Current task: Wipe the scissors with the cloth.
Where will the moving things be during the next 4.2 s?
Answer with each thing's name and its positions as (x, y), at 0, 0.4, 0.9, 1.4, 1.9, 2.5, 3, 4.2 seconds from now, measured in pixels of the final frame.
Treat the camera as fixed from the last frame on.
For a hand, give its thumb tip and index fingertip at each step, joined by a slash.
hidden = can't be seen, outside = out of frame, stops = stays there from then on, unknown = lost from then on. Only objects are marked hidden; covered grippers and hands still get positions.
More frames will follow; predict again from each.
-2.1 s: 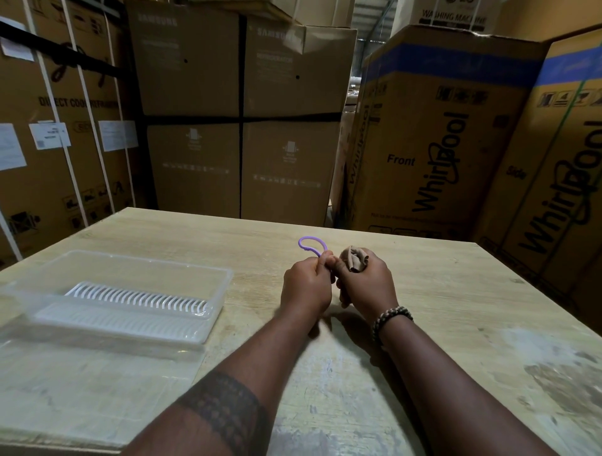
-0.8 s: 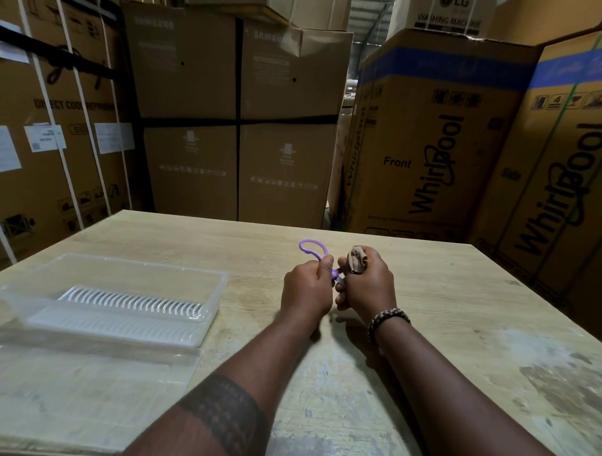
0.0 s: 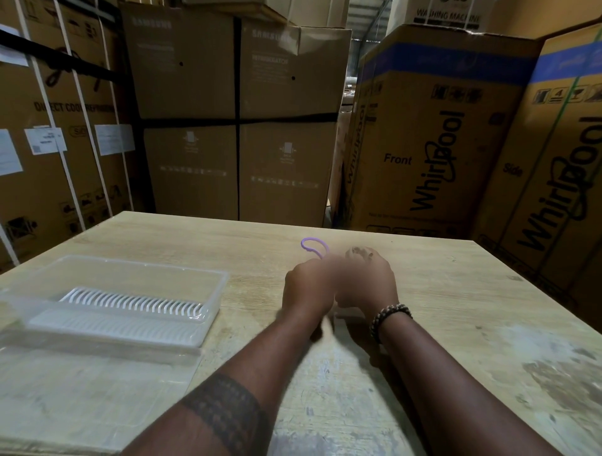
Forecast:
purple-handled scissors: (325, 256) (336, 273) (337, 271) (338, 272) (336, 268) (338, 272) (331, 266) (337, 274)
crumpled brown cloth: (357, 257) (358, 260) (365, 257) (361, 257) (358, 258) (369, 259) (391, 260) (395, 255)
right hand: (335, 257)/(344, 261) (347, 255)/(349, 267) (351, 252)/(351, 264) (348, 255)/(348, 266) (344, 253)/(344, 261) (356, 248)/(348, 266) (388, 239)/(370, 258) (382, 247)/(384, 251)

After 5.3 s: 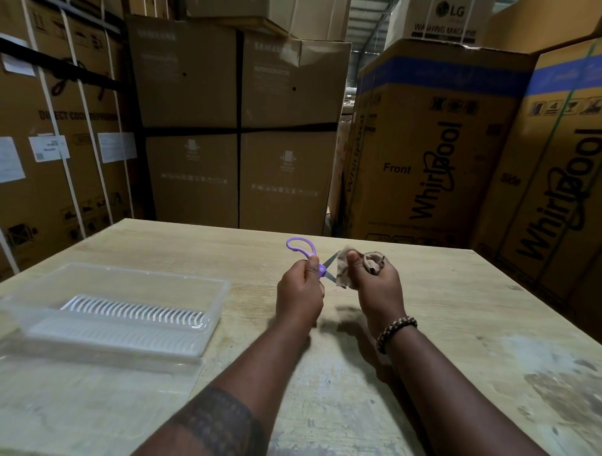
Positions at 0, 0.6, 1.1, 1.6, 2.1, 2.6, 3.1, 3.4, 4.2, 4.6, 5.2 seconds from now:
purple-handled scissors: (322, 270) (325, 270) (322, 270) (320, 272) (322, 273) (329, 272) (324, 272) (324, 271) (322, 271) (331, 281) (334, 271)
crumpled brown cloth: (357, 266) (348, 275) (345, 275) (346, 282) (361, 274) (347, 278) (355, 277) (350, 286) (354, 290) (363, 267) (346, 278)
left hand: (313, 254)/(323, 278) (317, 257)/(327, 277) (314, 254)/(325, 277) (313, 257)/(322, 278) (314, 258)/(322, 279) (321, 259)/(322, 284) (316, 257)/(324, 278) (314, 255)/(322, 275) (309, 253)/(319, 276) (327, 263)/(330, 286) (327, 266)/(331, 288)
right hand: (346, 255)/(353, 269) (328, 274)/(327, 284) (326, 276)/(326, 289) (331, 293)/(322, 291) (343, 291)/(347, 278) (326, 286)/(329, 286) (332, 284)/(333, 285) (333, 293)/(334, 298) (343, 289)/(343, 300) (345, 253)/(347, 259) (336, 275)/(344, 286)

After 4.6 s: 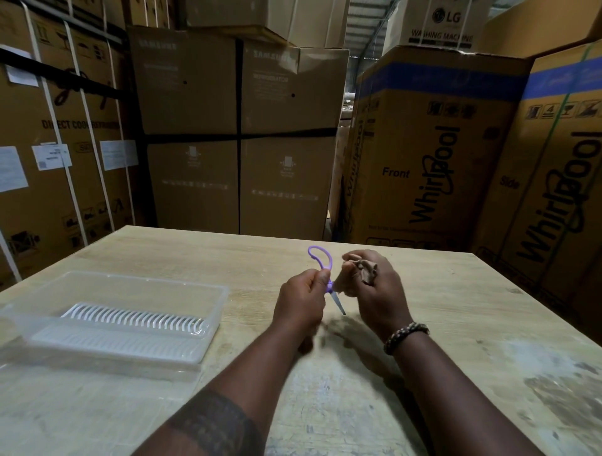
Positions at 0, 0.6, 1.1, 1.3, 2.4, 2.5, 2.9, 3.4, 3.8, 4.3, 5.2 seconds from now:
purple-handled scissors: (329, 286) (332, 276) (334, 294) (319, 285) (332, 285) (325, 286) (324, 278) (320, 266) (317, 271) (325, 275) (326, 268)
crumpled brown cloth: (361, 272) (343, 283) (357, 285) (400, 274) (340, 286) (367, 283) (340, 276) (332, 273) (342, 274) (338, 293) (332, 285)
left hand: (325, 268)/(328, 292) (326, 271)/(329, 294) (328, 274)/(331, 298) (311, 266)/(317, 290) (323, 274)/(327, 296) (318, 269)/(324, 293) (315, 262)/(322, 284) (312, 261)/(318, 282) (305, 256)/(316, 276) (315, 259)/(323, 280) (315, 258)/(322, 275)
right hand: (343, 259)/(345, 264) (334, 280)/(343, 291) (351, 293)/(357, 300) (392, 273)/(389, 283) (340, 281)/(346, 294) (365, 274)/(369, 291) (348, 258)/(331, 279) (320, 269)/(319, 291) (339, 270)/(334, 287) (343, 276)/(335, 279) (326, 280)/(341, 256)

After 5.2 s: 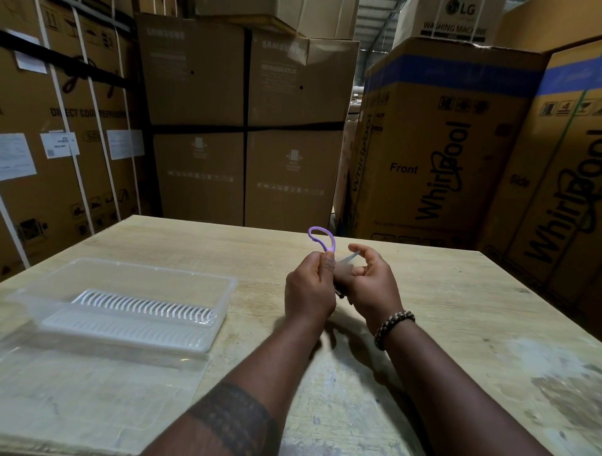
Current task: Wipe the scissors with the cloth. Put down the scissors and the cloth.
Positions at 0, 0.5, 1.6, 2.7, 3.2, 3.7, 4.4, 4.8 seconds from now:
purple-handled scissors: (334, 261) (315, 259) (317, 259) (341, 268) (343, 252) (336, 254) (336, 259) (341, 254)
crumpled brown cloth: (343, 277) (364, 282) (358, 289) (352, 303) stops
left hand: (323, 252)/(330, 268) (303, 246)/(316, 262) (307, 244)/(316, 257) (326, 250)/(340, 265) (331, 259)/(337, 260) (324, 261)/(330, 263) (330, 269)/(334, 274) (324, 256)/(329, 261)
right hand: (334, 274)/(349, 250) (359, 273)/(367, 261) (351, 283)/(357, 264) (360, 270)/(356, 261) (361, 264)/(374, 265) (344, 270)/(346, 274) (338, 275)/(347, 277) (344, 270)/(352, 273)

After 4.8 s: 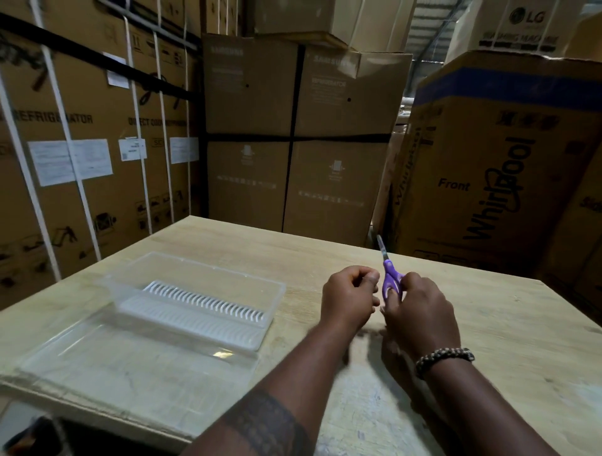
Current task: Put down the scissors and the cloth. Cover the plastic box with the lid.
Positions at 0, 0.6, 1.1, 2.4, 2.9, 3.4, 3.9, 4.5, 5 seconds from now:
purple-handled scissors: (389, 270) (326, 261) (199, 245) (198, 295) (208, 300) stops
clear plastic lid: (141, 365) (141, 365) (141, 365) (141, 365) (141, 365) (147, 400) (182, 253) (198, 280) (199, 283)
left hand: (372, 270)/(376, 276) (288, 228)/(295, 230) (168, 223)/(169, 219) (198, 297)/(206, 264) (195, 313)/(203, 268) (198, 331)/(211, 292) (211, 317)/(208, 243) (227, 308)/(228, 268) (229, 316)/(222, 285)
right hand: (392, 287)/(400, 290) (341, 280)/(349, 280) (213, 255)/(230, 260) (207, 296)/(224, 294) (197, 318)/(195, 315) (198, 449)/(185, 415) (261, 265)/(258, 244) (262, 265)/(263, 267) (260, 269)/(261, 269)

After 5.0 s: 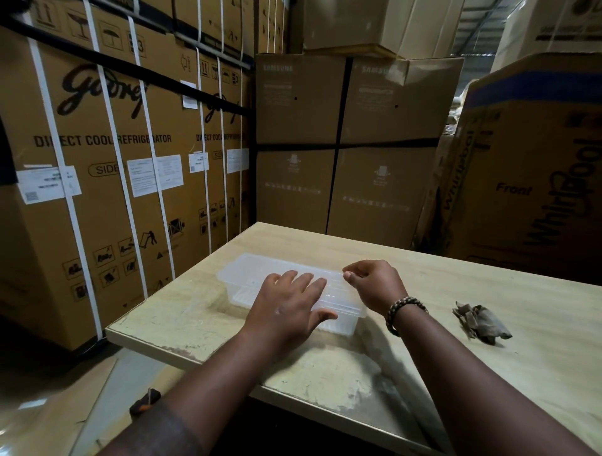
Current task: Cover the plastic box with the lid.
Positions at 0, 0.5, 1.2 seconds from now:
left hand: (330, 310)/(316, 284) (324, 296)/(320, 279) (287, 265)/(267, 249)
right hand: (347, 271)/(346, 271) (337, 283)/(343, 274) (336, 287)/(343, 272)

